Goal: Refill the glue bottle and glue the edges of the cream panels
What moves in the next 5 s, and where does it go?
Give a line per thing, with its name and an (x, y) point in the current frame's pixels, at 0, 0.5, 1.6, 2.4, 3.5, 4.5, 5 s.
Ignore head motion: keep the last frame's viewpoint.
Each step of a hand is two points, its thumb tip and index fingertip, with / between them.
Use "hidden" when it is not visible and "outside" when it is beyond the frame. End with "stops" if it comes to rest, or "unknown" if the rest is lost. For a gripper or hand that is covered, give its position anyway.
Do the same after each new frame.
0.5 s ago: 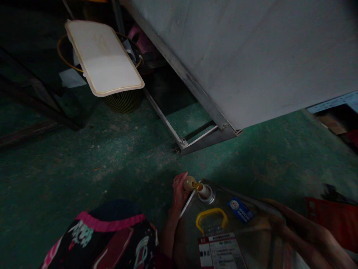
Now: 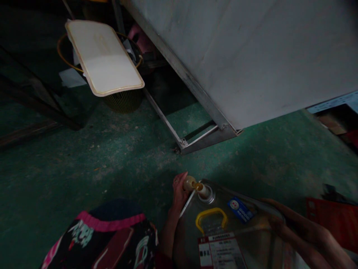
right hand: (274, 222)/(262, 202) (275, 222)/(262, 202) (274, 223)/(262, 202) (267, 216)/(261, 201) (272, 221)/(261, 201) stops

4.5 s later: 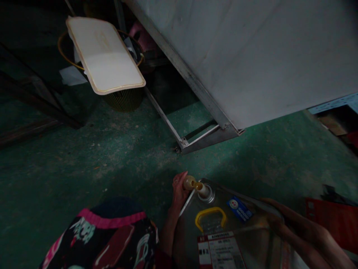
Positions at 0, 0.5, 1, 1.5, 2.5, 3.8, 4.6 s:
large metal glue can with yellow handle: (231, 231) (231, 231) (231, 230) (231, 230) (231, 231) (231, 231) (240, 237)

